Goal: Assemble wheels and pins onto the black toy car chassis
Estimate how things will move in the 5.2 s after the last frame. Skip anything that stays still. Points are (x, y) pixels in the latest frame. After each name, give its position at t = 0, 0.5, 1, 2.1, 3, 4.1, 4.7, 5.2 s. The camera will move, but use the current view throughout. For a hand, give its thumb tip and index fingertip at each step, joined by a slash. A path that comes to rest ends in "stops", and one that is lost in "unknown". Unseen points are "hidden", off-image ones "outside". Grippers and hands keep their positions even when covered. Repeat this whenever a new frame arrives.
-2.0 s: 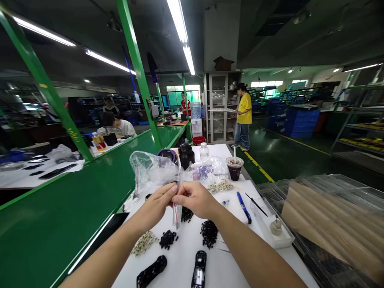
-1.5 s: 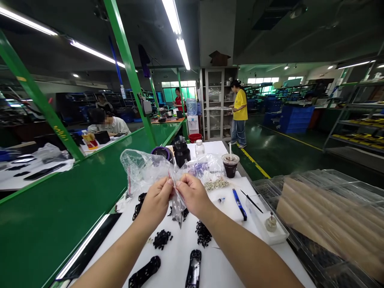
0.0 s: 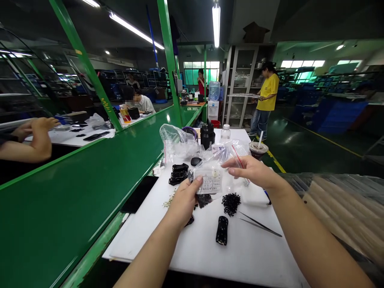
small clear zip bag with white label: (211, 176) (207, 177) (207, 175) (209, 175) (251, 190) (245, 188) (248, 191) (248, 191)
right hand: (226, 170)/(222, 167) (215, 182)/(217, 182) (212, 178)/(212, 177) (252, 210)/(245, 197) (262, 200)/(258, 196) (256, 194)/(254, 194) stops

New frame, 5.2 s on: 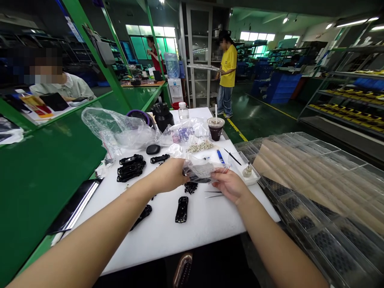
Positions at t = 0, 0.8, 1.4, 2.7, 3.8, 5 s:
small clear zip bag with white label: (201, 170) (202, 167) (204, 168) (208, 168) (211, 167) (211, 167)
left hand: (188, 178)/(193, 174) (185, 175)/(186, 174) (190, 177)/(193, 174) (202, 177)/(202, 171) (204, 175)/(205, 171) (206, 174)/(206, 168)

